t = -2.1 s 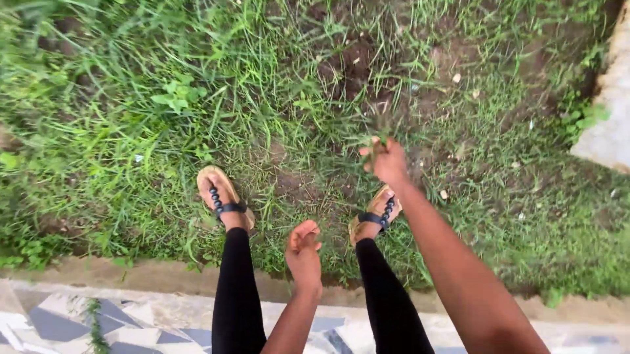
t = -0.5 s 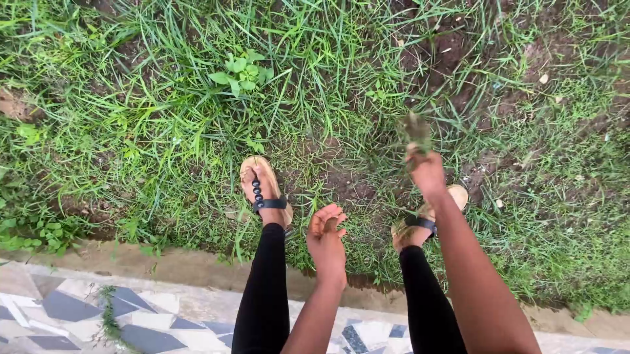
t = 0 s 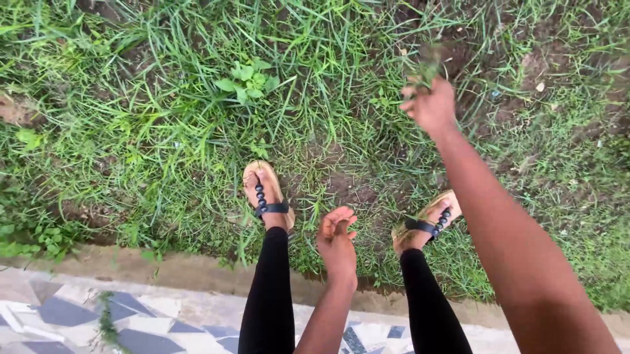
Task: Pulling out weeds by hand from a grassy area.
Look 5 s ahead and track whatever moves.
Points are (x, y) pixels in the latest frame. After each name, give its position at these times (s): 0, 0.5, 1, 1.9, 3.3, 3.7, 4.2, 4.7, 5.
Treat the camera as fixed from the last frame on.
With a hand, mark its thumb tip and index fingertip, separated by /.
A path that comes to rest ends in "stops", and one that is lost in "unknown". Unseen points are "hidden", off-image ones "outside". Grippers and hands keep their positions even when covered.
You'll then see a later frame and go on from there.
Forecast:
bunch of leafy weeds and grass with muddy roots: (428, 69) (338, 36) (350, 55) (365, 48) (390, 93) (334, 110) (382, 98) (249, 117) (285, 109)
left hand: (344, 218)/(346, 211) (339, 209)/(341, 202) (340, 210)/(344, 201) (345, 212)/(350, 205) (342, 212)/(346, 204) (332, 213)/(337, 206) (329, 215)/(334, 209) (326, 213)/(327, 207) (314, 215)/(316, 208)
right hand: (420, 88)/(413, 74) (311, 50)/(345, 44) (338, 65)/(345, 81) (347, 70)/(353, 74) (379, 108)/(372, 104) (308, 125)/(330, 126) (371, 101)/(368, 105) (270, 125)/(263, 113) (291, 114)/(291, 99)

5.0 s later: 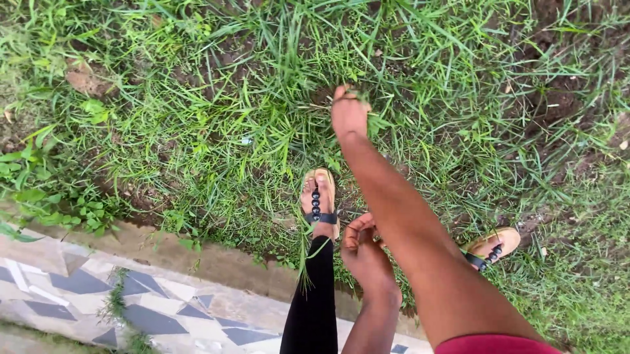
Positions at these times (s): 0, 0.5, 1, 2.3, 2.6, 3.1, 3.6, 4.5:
bunch of leafy weeds and grass with muddy roots: (340, 96) (345, 91) (534, 99) (328, 109) (308, 96) (394, 175) (395, 203) (402, 197)
left hand: (368, 224)/(372, 218) (368, 226)/(372, 215) (378, 222)/(383, 213) (329, 217)/(330, 210) (336, 219)/(330, 211) (297, 205)/(296, 203) (354, 106)/(323, 78) (345, 94)/(335, 100)
right hand: (344, 104)/(349, 87) (364, 104)/(362, 102) (512, 90)/(502, 89) (319, 119)/(321, 119) (318, 108)/(320, 107) (386, 151)/(375, 162) (412, 185)/(397, 195) (407, 177)/(390, 184)

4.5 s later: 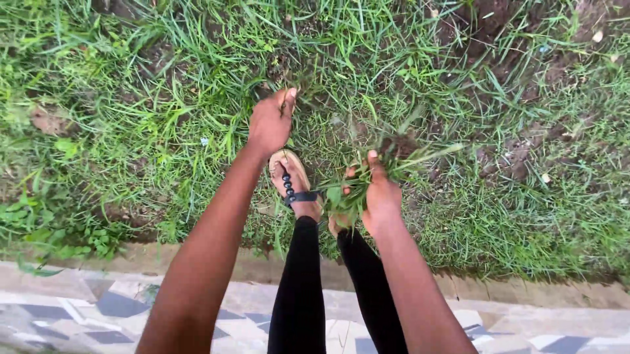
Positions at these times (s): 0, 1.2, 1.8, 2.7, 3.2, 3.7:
bunch of leafy weeds and grass with muddy roots: (374, 175) (374, 148) (381, 155) (597, 139) (426, 50) (436, 67)
small grass tuft with roots: hidden outside (347, 23) hidden hidden hidden
left hand: (293, 97)/(289, 105) (334, 18)/(330, 8) (341, 47)/(347, 49) (377, 180)/(378, 165) (375, 84)/(376, 57) (375, 61)/(370, 67)
right hand: (372, 154)/(359, 166) (378, 134)/(358, 141) (385, 137)/(366, 146) (560, 142)/(556, 132) (419, 38)/(413, 55) (425, 71)/(416, 76)

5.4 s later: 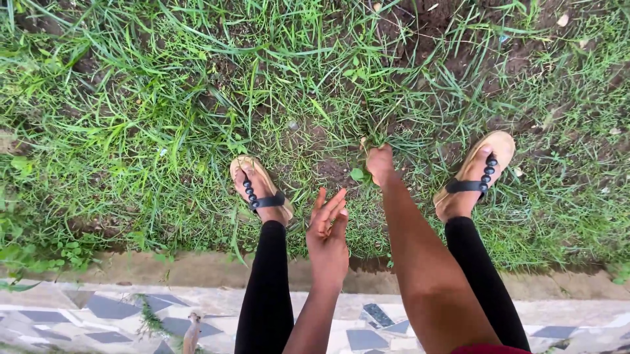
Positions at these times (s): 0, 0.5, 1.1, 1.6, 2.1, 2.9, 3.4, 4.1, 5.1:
bunch of leafy weeds and grass with muddy roots: (372, 143) (388, 157) (423, 126) (435, 143) outside outside outside hidden hidden
left hand: (344, 213)/(339, 194) (343, 213)/(341, 194) (345, 210)/(342, 191) (350, 212)/(350, 197) (369, 270)/(371, 250) (335, 298)/(324, 271) (356, 274)/(348, 245) (520, 333)/(499, 291) (345, 299)/(340, 260)
right hand: (371, 154)/(368, 153) (380, 160)/(377, 156) (416, 147)/(429, 144) (419, 156)/(420, 158) outside outside/(625, 299) outside unknown

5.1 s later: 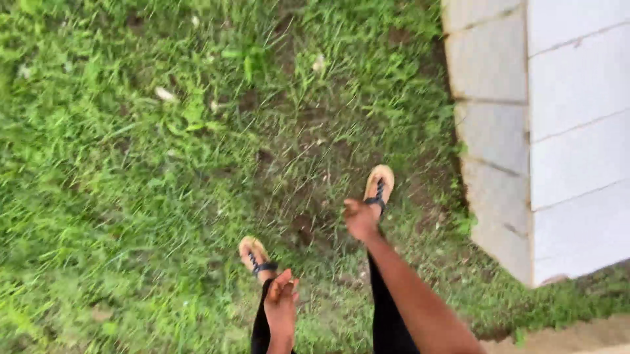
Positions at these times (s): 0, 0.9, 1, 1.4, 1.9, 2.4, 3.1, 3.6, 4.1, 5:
bunch of thin grass blades: hidden hidden hidden (368, 105) (367, 99) (357, 130) (393, 128) (399, 144) (395, 124) (383, 138)
left hand: (290, 284)/(289, 274) (334, 194)/(331, 187) (335, 191)/(333, 186) (341, 186)/(341, 181) (340, 183)/(340, 178) (327, 177)/(328, 172) (329, 175)/(331, 172) (330, 175)/(333, 172) (331, 172)/(335, 170) (318, 170)/(321, 168)
right hand: (348, 212)/(347, 202) (365, 108)/(365, 98) (373, 104)/(378, 97) (366, 106)/(367, 118) (362, 109)/(363, 118) (357, 136)/(352, 138) (386, 133)/(400, 134) (399, 152)/(401, 159) (385, 129)/(401, 131) (387, 154)/(393, 158)

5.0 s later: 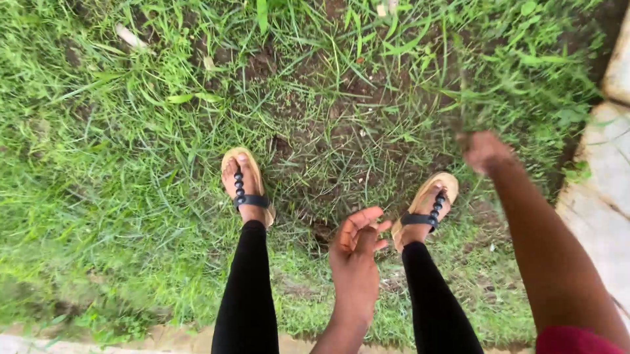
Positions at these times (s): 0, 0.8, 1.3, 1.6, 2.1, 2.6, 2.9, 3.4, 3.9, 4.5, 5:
bunch of thin grass blades: (465, 118) (265, 59) (287, 83) (315, 78) (344, 113) (304, 82) (320, 85) (309, 79) (282, 79) (285, 87) (378, 71)
left hand: (370, 225)/(375, 215) (287, 234)/(291, 221) (242, 241)/(248, 230) (247, 243)/(251, 231) (249, 242)/(254, 230) (243, 235)/(248, 225) (246, 235)/(250, 224) (248, 237)/(253, 226) (242, 238)/(245, 227) (247, 236)/(250, 224) (260, 237)/(264, 225)
right hand: (465, 146)/(471, 150) (259, 71)/(275, 83) (284, 111)/(301, 101) (309, 98)/(305, 99) (340, 114)/(330, 117) (290, 91)/(302, 103) (312, 99)/(311, 105) (301, 80)/(294, 94) (263, 84)/(279, 97) (280, 95)/(277, 104) (366, 91)/(360, 95)

